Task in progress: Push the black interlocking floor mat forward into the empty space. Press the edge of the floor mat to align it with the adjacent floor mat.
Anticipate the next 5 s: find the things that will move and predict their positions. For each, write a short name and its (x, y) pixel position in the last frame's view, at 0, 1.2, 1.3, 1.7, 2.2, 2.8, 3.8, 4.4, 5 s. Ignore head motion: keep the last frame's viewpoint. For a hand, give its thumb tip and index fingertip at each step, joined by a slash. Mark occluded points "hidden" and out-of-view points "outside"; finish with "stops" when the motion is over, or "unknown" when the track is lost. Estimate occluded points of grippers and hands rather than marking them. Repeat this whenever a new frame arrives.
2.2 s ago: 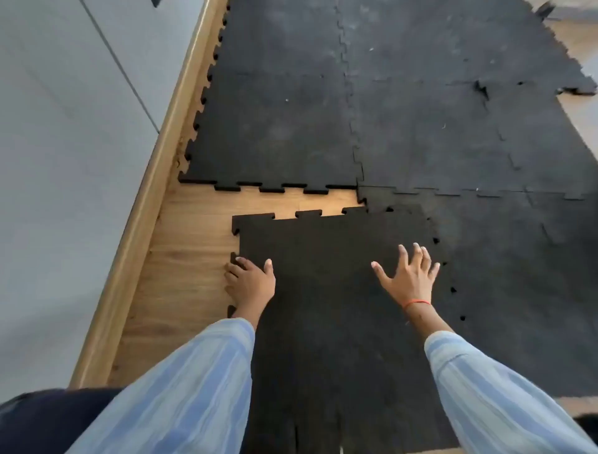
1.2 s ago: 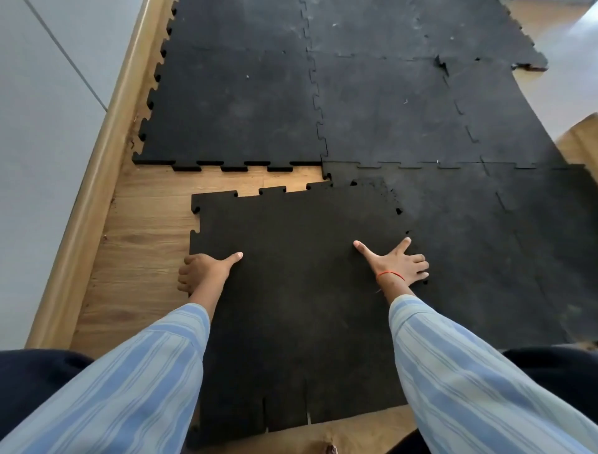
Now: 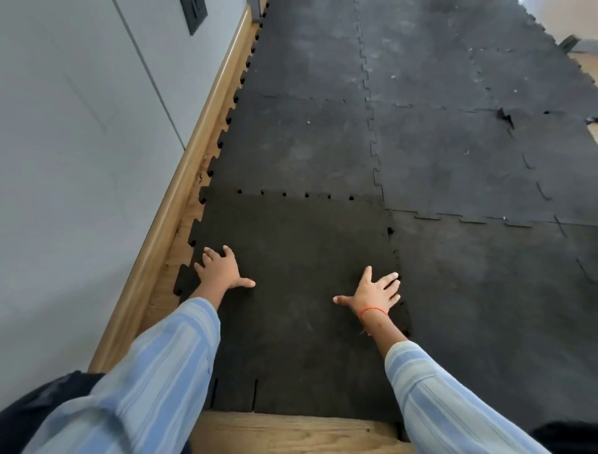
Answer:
black interlocking floor mat: (292, 296) (297, 295) (301, 295) (299, 294) (297, 281) (292, 291) (283, 295) stops
left hand: (253, 281)/(223, 244) (289, 319)/(267, 265) (286, 318)/(268, 264) (293, 255)/(280, 231) (294, 232)/(277, 185) (286, 239)/(275, 192) (276, 242)/(265, 196) (286, 240)/(270, 194) (290, 236)/(271, 201)
right hand: (335, 295)/(373, 268) (323, 295)/(331, 249) (325, 294)/(331, 248) (317, 272)/(325, 228) (316, 233)/(341, 194) (309, 241)/(338, 204) (332, 215)/(378, 204) (359, 202)/(378, 211) (345, 215)/(358, 194)

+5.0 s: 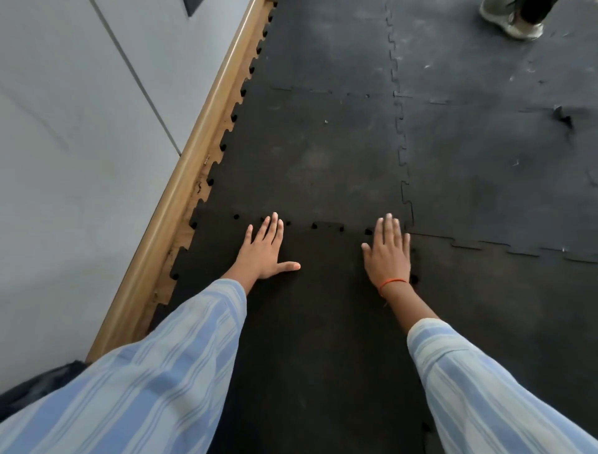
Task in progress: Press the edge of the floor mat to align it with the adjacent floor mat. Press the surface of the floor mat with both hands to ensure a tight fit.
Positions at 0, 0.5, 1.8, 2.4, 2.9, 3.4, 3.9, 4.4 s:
black interlocking floor mat: (294, 338) (295, 334) (286, 331) (282, 330) (282, 332) (281, 341) (275, 341) (270, 342)
left hand: (300, 265)/(279, 219) (281, 251)/(251, 212) (341, 270)/(333, 239) (345, 277)/(335, 244) (344, 277)/(334, 244) (339, 290)/(332, 261) (352, 318)/(345, 290) (351, 318)/(343, 290)
right hand: (367, 242)/(384, 217) (323, 248)/(329, 223) (374, 261)/(398, 240) (375, 264)/(407, 247) (375, 272)/(399, 252) (384, 294)/(409, 274) (392, 326)/(416, 304) (391, 368)/(432, 350)

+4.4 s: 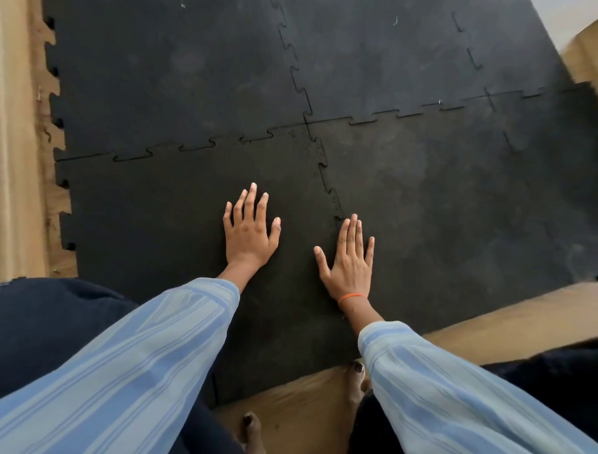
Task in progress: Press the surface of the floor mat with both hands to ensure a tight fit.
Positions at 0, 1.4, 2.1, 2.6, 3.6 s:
black interlocking floor mat: (206, 268) (202, 266) (211, 266) (222, 263) (231, 261)
left hand: (275, 220)/(261, 198) (275, 219)/(262, 197) (275, 220)/(263, 195) (233, 172)/(220, 146) (147, 184)/(85, 158)
right hand: (319, 247)/(348, 221) (304, 286)/(333, 248) (306, 218)/(320, 191) (259, 166)/(274, 132) (248, 169)/(269, 121)

